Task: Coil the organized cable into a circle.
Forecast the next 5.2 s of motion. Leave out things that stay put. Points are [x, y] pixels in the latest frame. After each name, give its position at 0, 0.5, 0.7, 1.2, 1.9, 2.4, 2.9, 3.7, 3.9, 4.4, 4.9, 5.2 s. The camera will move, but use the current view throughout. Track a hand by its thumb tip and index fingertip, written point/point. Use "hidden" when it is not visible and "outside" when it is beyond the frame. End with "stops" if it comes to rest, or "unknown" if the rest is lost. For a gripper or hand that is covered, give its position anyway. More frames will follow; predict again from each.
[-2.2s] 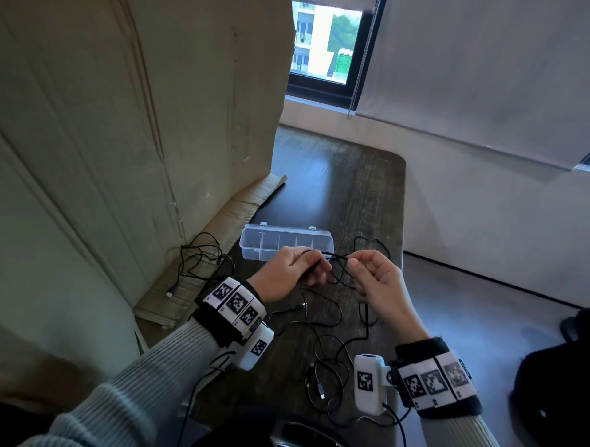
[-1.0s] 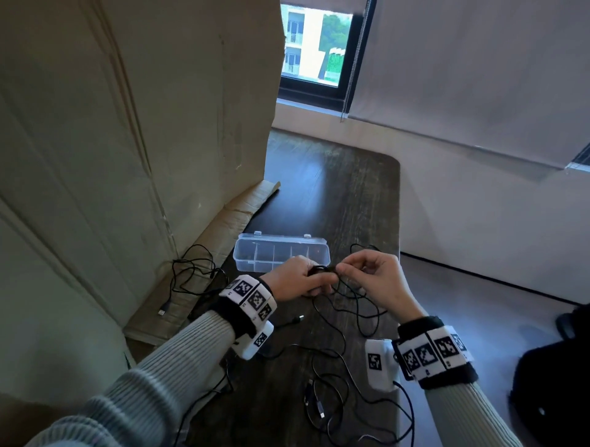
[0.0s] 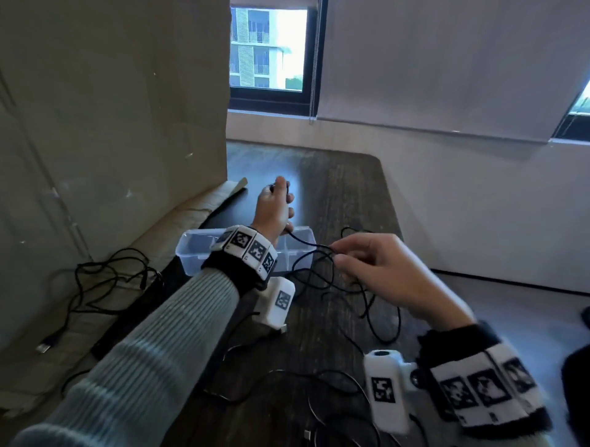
thin black USB cable: [312, 244] [338, 229] [331, 230] [333, 231] [295, 222] [319, 258] [256, 220] [310, 275] [300, 248] [255, 211] [203, 211] [284, 260]
left hand: [279, 175]/[290, 187] [313, 180]/[326, 194] [309, 184]/[321, 201] [358, 248]/[337, 248] [277, 178]/[290, 183] [336, 237]/[331, 273] [232, 186]/[262, 195] [329, 255]/[332, 293] [311, 240]/[313, 266] [233, 176]/[271, 189] [185, 169]/[208, 196] [287, 224]/[293, 275]
right hand: [334, 256]/[327, 250] [384, 222]/[374, 212] [374, 222]/[365, 218] [361, 195]/[353, 189] [329, 247]/[326, 263] [333, 233]/[325, 240] [333, 247]/[324, 253] [312, 250]/[320, 247] [328, 247]/[329, 247] [316, 255]/[309, 260] [324, 264]/[317, 269] [327, 244]/[319, 242]

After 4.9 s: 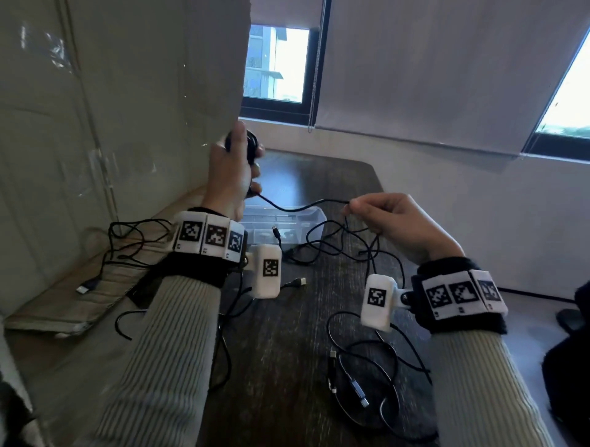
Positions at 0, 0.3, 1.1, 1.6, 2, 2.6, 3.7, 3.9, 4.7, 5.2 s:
thin black USB cable: [252, 155] [315, 202] [338, 205] [341, 188] [338, 196] [318, 180] [344, 170] [321, 145] [358, 177] [317, 132]
left hand: [240, 120]/[255, 144] [319, 171]/[319, 221] [341, 166]/[349, 194] [339, 153]/[338, 206] [324, 155]/[325, 194] [304, 150]/[295, 178] [327, 136]/[327, 167] [296, 111]/[307, 139] [354, 149]/[347, 181] [306, 121]/[328, 133]
right hand: [351, 203]/[342, 212] [355, 183]/[347, 184] [345, 192]/[337, 178] [348, 172]/[342, 166] [359, 182]/[350, 171] [329, 202]/[307, 203] [364, 158]/[352, 148] [338, 181]/[328, 161] [363, 175]/[351, 166] [348, 169]/[338, 154]

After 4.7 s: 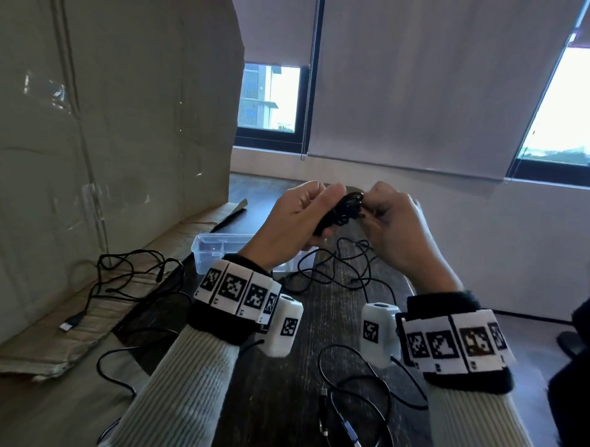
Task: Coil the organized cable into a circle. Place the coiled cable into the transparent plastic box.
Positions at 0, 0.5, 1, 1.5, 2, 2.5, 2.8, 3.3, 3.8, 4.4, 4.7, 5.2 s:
thin black USB cable: [342, 210] [302, 168] [331, 194] [376, 213] [336, 182] [335, 195] [356, 202] [321, 185] [298, 226] [299, 253] [301, 259] [299, 261]
left hand: [337, 184]/[332, 214] [292, 158]/[313, 169] [313, 203]/[332, 191] [357, 215]/[380, 204] [322, 188]/[340, 177] [323, 199]/[336, 191] [345, 210]/[355, 200] [261, 206]/[263, 202] [208, 238]/[212, 234] stops
right hand: [347, 208]/[335, 199] [333, 203]/[323, 188] [334, 223]/[314, 217] [387, 194]/[394, 180] [349, 201]/[345, 196] [347, 195]/[350, 195] [345, 187]/[352, 204] [322, 167]/[327, 173] [296, 208]/[305, 207] [296, 258]/[302, 242] [294, 250]/[299, 244] [294, 249]/[292, 241]

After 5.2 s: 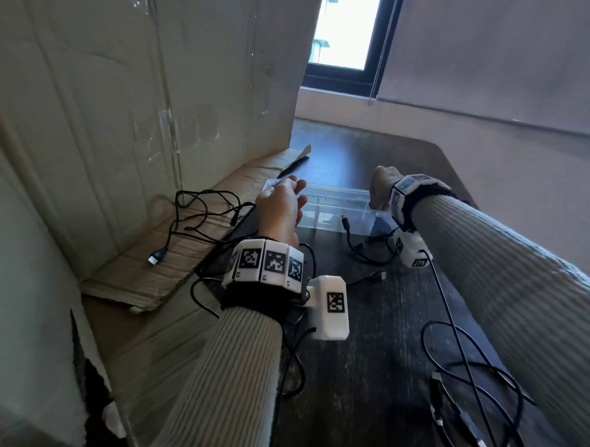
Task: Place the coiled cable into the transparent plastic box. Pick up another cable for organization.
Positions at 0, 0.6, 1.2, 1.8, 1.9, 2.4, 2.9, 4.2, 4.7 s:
thick black USB cable: [470, 385] [470, 385] [470, 385] [468, 338] [480, 266] [486, 184] [451, 207] [449, 102] [428, 142]
left hand: [291, 183]/[298, 178] [291, 184]/[297, 176] [306, 187]/[312, 181] [338, 179]/[348, 174] [363, 177]/[378, 174] [442, 195]/[440, 216] [434, 173]/[441, 185] [401, 59]/[427, 86] [400, 59]/[418, 78]
right hand: [373, 205]/[372, 196] [386, 203]/[385, 201] outside/[470, 357] [448, 329]/[468, 329] [452, 258]/[476, 269] [481, 181]/[486, 169] [466, 219]/[465, 170] [440, 156]/[441, 174] [449, 177]/[437, 190]

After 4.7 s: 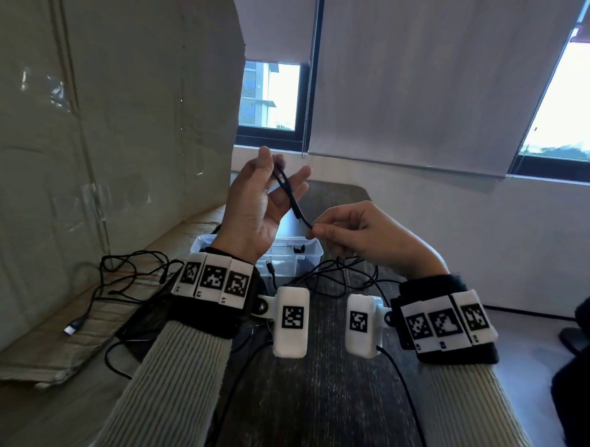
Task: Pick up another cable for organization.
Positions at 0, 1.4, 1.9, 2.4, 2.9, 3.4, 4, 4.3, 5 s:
thick black USB cable: [295, 203] [294, 202] [281, 231] [319, 225] [305, 194] [281, 191] [279, 200] [274, 193] [299, 203]
left hand: [265, 148]/[278, 161] [269, 150]/[303, 169] [254, 152]/[276, 177] [323, 199]/[325, 245] [301, 191]/[305, 213] [263, 172]/[291, 182] [266, 168]/[294, 172] [256, 161]/[282, 162] [290, 187]/[302, 205]
right hand: [312, 228]/[307, 237] [294, 222]/[291, 231] [303, 238]/[308, 262] [324, 214]/[334, 212] [329, 239]/[337, 247] [329, 208]/[318, 213] [307, 236]/[302, 237] [324, 231]/[327, 211] [360, 175]/[355, 168]

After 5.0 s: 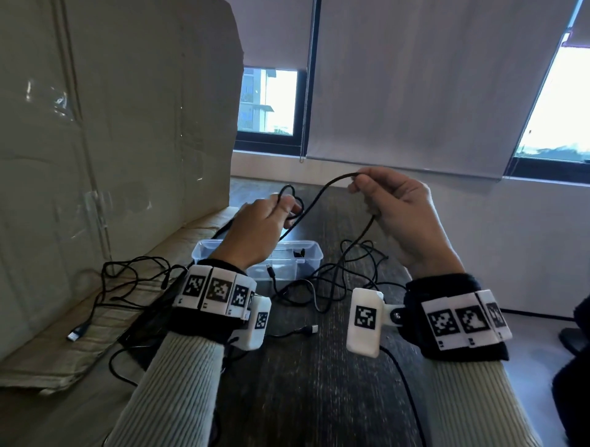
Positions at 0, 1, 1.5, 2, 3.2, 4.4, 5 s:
thick black USB cable: [300, 208] [274, 188] [253, 192] [294, 229] [278, 199] [300, 231] [311, 235]
left hand: [290, 192]/[302, 210] [263, 157]/[281, 170] [235, 154]/[247, 175] [298, 198]/[294, 229] [268, 167]/[295, 187] [297, 193]/[306, 246] [316, 217]/[320, 235]
right hand: [359, 181]/[354, 174] [324, 205]/[322, 199] [289, 245]/[286, 249] [305, 245]/[291, 233] [320, 207]/[318, 207] [301, 216]/[316, 205] [317, 212]/[311, 205]

